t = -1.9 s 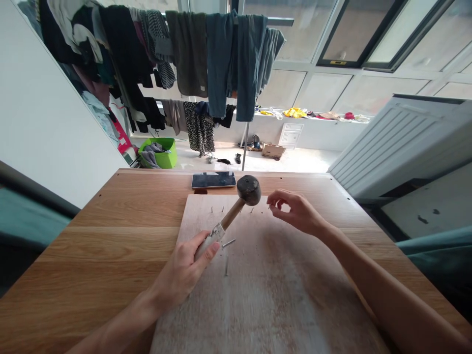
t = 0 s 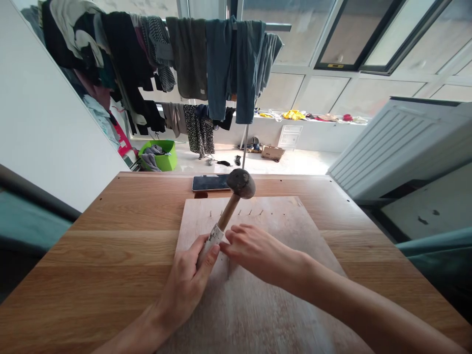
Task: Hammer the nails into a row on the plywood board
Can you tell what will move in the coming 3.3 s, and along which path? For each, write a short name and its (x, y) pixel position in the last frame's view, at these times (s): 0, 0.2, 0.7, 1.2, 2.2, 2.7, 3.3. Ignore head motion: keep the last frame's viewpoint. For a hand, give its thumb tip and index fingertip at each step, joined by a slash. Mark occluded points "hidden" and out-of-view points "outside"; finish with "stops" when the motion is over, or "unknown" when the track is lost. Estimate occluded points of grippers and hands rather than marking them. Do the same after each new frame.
rubber mallet with white grip: (220, 228) (220, 229) (225, 230) (250, 228) (223, 229) (225, 230) (259, 226)
steel nail: (223, 245) (254, 231) (273, 211) stops
steel nail: (228, 269) (228, 269) (228, 269) hidden hidden (284, 211) (286, 211)
left hand: (220, 246)/(215, 257) (220, 247)/(217, 254) (223, 248)/(220, 257) (247, 244)/(242, 253) (221, 248)/(219, 253) (223, 249)/(219, 258) (257, 241)/(250, 250)
right hand: (230, 252)/(225, 256) (261, 235)/(253, 238) (275, 213)/(272, 212) (276, 212)/(277, 203) (244, 267)/(244, 274) (285, 212)/(286, 212) (286, 212)/(288, 200)

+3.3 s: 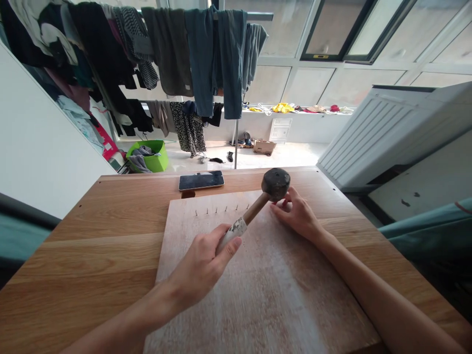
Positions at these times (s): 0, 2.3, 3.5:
rubber mallet with white grip: (243, 222) (278, 264) (278, 264)
plywood board: (249, 272) (287, 258) (248, 266)
steel nail: (271, 205) (209, 253) (209, 253)
left hand: (241, 237)/(236, 247) (231, 282)/(233, 252) (207, 208)/(214, 200)
right hand: (273, 205)/(275, 194) (390, 312)/(372, 287) (247, 202)/(248, 206)

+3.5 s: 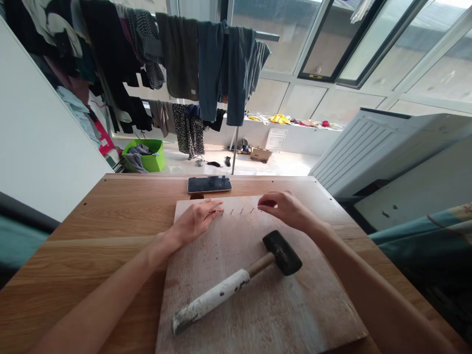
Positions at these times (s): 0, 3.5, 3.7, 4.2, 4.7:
rubber mallet with white grip: (242, 277) (139, 280) (142, 277) (165, 251) (165, 252)
left hand: (219, 212)/(225, 204) (131, 308)/(136, 309) (132, 307)/(136, 306) (152, 279)/(157, 282) (158, 277)/(161, 281)
right hand: (256, 207)/(256, 211) (207, 216)/(201, 218) (207, 217)/(202, 218) (207, 219)/(202, 206) (217, 238)/(211, 231)

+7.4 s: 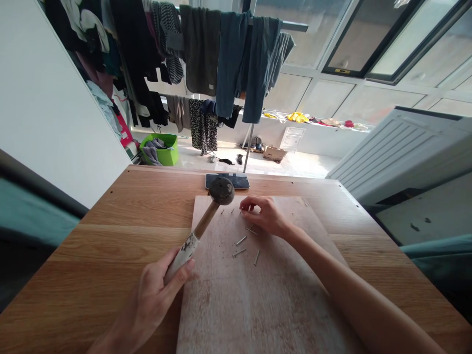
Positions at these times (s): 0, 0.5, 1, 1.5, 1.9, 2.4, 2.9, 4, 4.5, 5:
rubber mallet with white grip: (195, 236) (213, 231) (205, 227) (201, 227) (203, 227) (205, 228) (227, 235) (218, 228) (233, 233) (231, 231)
steel nail: hidden hidden (251, 224) (252, 212) (253, 212) (249, 211) (252, 216) (251, 209) stops
steel nail: (252, 231) (252, 231) (252, 231) (252, 231) (252, 231) (252, 231) (252, 231) (260, 210) stops
left hand: (193, 261)/(191, 265) (206, 256)/(203, 260) (204, 250)/(200, 252) (200, 249)/(196, 253) (201, 249)/(198, 251) (203, 251)/(200, 257) (219, 257)/(216, 256) (219, 249)/(214, 259) (231, 254)/(227, 259) (232, 252)/(227, 260)
right hand: (244, 213)/(241, 213) (254, 212)/(247, 202) (264, 227)/(258, 232) (261, 215)/(257, 216) (259, 214)/(255, 219) (253, 213)/(248, 203) (255, 213)/(254, 202) (265, 214)/(262, 214) (262, 212)/(262, 206) (268, 235)/(262, 233)

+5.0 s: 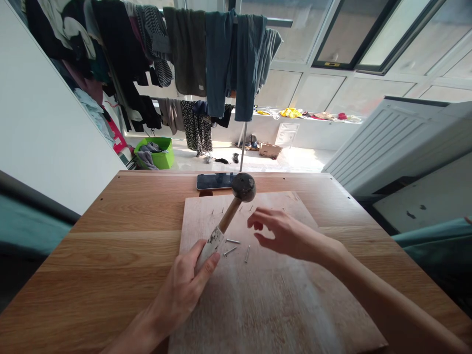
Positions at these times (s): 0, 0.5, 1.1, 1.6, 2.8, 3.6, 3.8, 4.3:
rubber mallet with white grip: (220, 231) (217, 230) (229, 231) (228, 230) (231, 228) (220, 227) (215, 224) (222, 227)
steel nail: (247, 255) (256, 225) (262, 209) stops
steel nail: (232, 241) (232, 241) (232, 241) (232, 241) (272, 206) stops
steel nail: (230, 251) (230, 251) (230, 251) (230, 251) (230, 251) (230, 251) (218, 247) (289, 202)
left hand: (220, 251)/(217, 260) (217, 251)/(213, 262) (227, 251)/(223, 261) (227, 251)/(225, 254) (230, 248)/(223, 257) (222, 253)/(214, 261) (216, 249)/(211, 254) (222, 249)/(215, 257)
right hand: (258, 232)/(252, 231) (261, 230)/(256, 231) (265, 210)/(262, 201) (263, 216)/(263, 211) (274, 208)/(272, 203) (239, 250)/(237, 254) (223, 257)/(225, 262) (289, 201)/(288, 202)

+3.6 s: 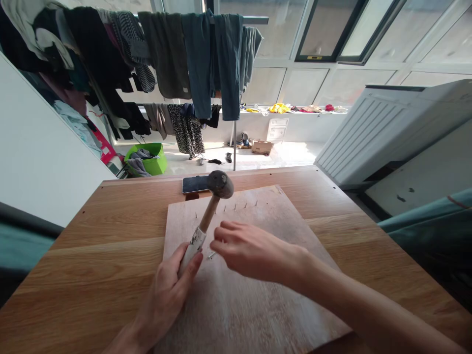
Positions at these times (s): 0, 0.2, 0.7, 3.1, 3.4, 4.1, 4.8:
rubber mallet with white grip: (201, 231) (197, 229) (204, 230) (236, 282) stops
plywood board: (245, 268) (245, 268) (245, 268) (321, 257) (303, 265) (233, 276) (228, 276)
steel nail: (212, 255) (203, 250) (273, 199) (344, 205) (344, 205) (344, 205) hidden
left hand: (206, 257)/(200, 266) (199, 253)/(198, 259) (205, 253)/(202, 261) (282, 329)/(281, 278) (245, 324)/(246, 276) outside/(193, 316) (194, 218)/(200, 210)
right hand: (224, 251)/(222, 256) (209, 261)/(212, 265) (275, 197)/(274, 198) (406, 261)/(401, 248) unknown

